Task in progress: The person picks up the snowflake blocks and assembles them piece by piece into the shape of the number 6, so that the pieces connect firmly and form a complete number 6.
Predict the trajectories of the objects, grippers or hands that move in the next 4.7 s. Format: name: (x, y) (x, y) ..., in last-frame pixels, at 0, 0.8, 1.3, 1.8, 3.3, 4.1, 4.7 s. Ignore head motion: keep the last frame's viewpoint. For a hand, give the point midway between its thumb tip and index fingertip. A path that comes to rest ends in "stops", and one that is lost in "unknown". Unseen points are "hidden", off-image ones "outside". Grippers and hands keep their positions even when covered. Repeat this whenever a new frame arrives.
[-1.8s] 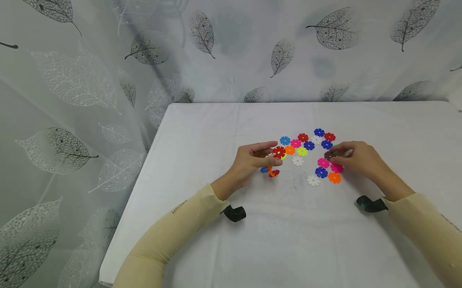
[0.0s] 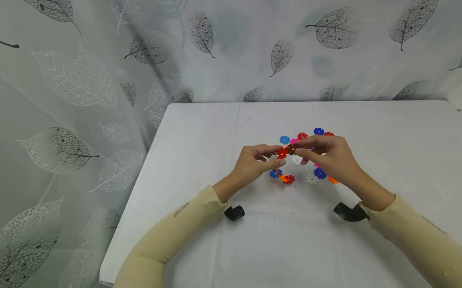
brown snowflake block: (291, 149) (290, 150) (289, 151) (289, 150) (271, 138) (274, 140) (283, 149)
green snowflake block: hidden hidden (343, 148) hidden (337, 148) (329, 155) (302, 152)
left hand: (286, 155) (287, 156) (287, 160) (288, 157) (273, 138) (275, 141) (284, 149)
right hand: (298, 150) (295, 150) (295, 154) (295, 150) (341, 144) (333, 154) (308, 152)

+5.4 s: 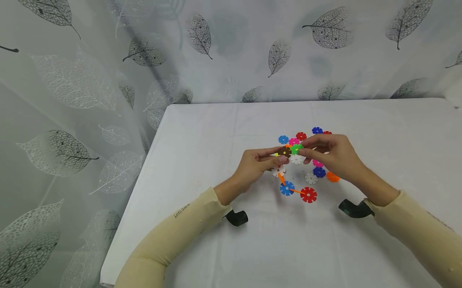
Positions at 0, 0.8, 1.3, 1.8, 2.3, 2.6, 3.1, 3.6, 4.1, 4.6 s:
brown snowflake block: (284, 152) (284, 155) (284, 164) (278, 162) (273, 160) (271, 159) (271, 158) (273, 159) (275, 160) (276, 161)
green snowflake block: (297, 150) (292, 154) (290, 157) (289, 155) (277, 150) (274, 148) (274, 148) (276, 147) (278, 148) (283, 151)
pink snowflake block: (335, 166) (335, 166) (335, 166) (335, 166) (335, 166) (335, 166) (335, 166) (335, 166) (331, 161) (307, 156)
left hand: (287, 153) (287, 156) (290, 159) (288, 156) (279, 150) (277, 149) (276, 149) (279, 150) (282, 150) (285, 151)
right hand: (302, 150) (300, 156) (298, 159) (298, 156) (333, 127) (342, 127) (339, 146) (335, 165) (331, 162) (312, 155)

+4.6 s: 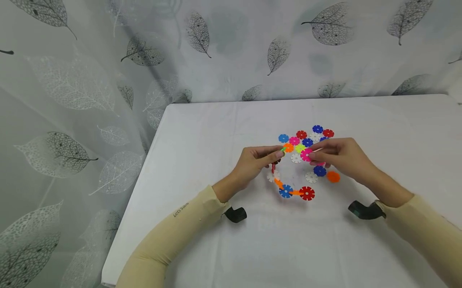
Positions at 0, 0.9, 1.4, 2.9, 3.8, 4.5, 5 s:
multicolored snowflake block chain: (278, 182) (280, 183) (282, 184) (277, 180) (277, 171) (279, 175) (279, 179)
brown snowflake block: (276, 161) hidden hidden hidden (266, 153) (268, 156) (270, 159)
pink snowflake block: (307, 155) (297, 153) (294, 153) (282, 146) (271, 134) (275, 138) (278, 142)
left hand: (284, 151) (289, 158) (290, 159) (282, 147) (270, 136) (274, 140) (277, 143)
right hand: (312, 154) (303, 152) (300, 153) (317, 133) (333, 146) (324, 174) (321, 174)

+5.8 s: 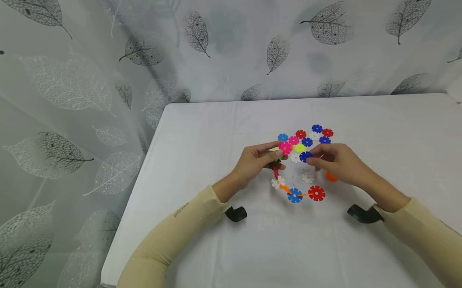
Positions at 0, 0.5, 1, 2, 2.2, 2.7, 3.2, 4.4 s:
brown snowflake block: (274, 165) (276, 168) (277, 168) (276, 169) (276, 169) (277, 171) (278, 172) (269, 174)
pink snowflake block: (285, 148) (287, 150) (287, 153) (289, 153) (289, 153) (289, 156) (286, 157) (276, 160)
dark blue snowflake block: (306, 157) (300, 151) (300, 151) (301, 152) (301, 153) (300, 153) (298, 155) (286, 157)
left hand: (284, 148) (286, 151) (287, 153) (287, 153) (287, 153) (290, 159) (288, 160) (282, 163)
right hand: (310, 161) (303, 155) (304, 155) (305, 158) (304, 159) (302, 160) (301, 157) (326, 157)

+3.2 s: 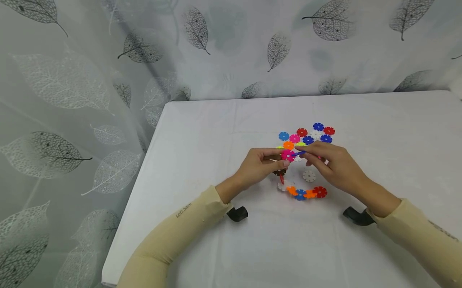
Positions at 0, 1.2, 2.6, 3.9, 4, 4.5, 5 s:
pink snowflake block: (288, 155) (278, 158) stops
dark blue snowflake block: (300, 154) (287, 156) stops
pink snowflake block: (320, 158) (320, 158) (318, 162) (302, 155) (302, 155) (300, 155) (297, 154)
right hand: (303, 156) (328, 156) (320, 163) (306, 156) (306, 155) (303, 154) (302, 154)

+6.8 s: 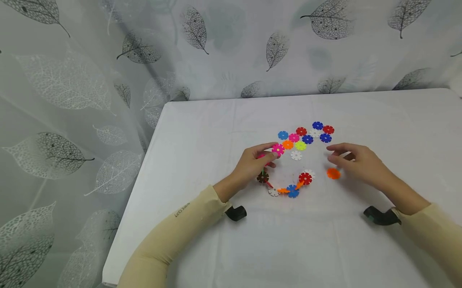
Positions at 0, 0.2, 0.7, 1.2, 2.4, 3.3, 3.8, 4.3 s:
multicolored snowflake block chain: (273, 192) (274, 192) (273, 191) (274, 192) (279, 197) stops
brown snowflake block: (263, 177) (263, 177) (262, 177) (266, 177) (271, 182) (272, 184) (269, 186) (267, 187)
green snowflake block: (263, 171) (263, 171) (262, 171) (266, 171) (272, 174) (273, 177) (269, 182) (268, 181)
pink snowflake block: (261, 157) (261, 157) (264, 162) (265, 157) (272, 160) (272, 164) (271, 168) (270, 173)
pink snowflake block: (278, 150) (277, 149) (275, 148) (283, 149) (290, 153) (289, 156) (282, 157) (279, 155)
orange snowflake block: (333, 174) (333, 174) (332, 172) (319, 162) (303, 155) (299, 157) (292, 159) (289, 158)
left hand: (279, 149) (279, 149) (276, 148) (283, 148) (289, 152) (291, 157) (290, 157) (288, 155)
right hand: (329, 154) (332, 162) (333, 174) (322, 164) (305, 158) (303, 159) (301, 160) (310, 167)

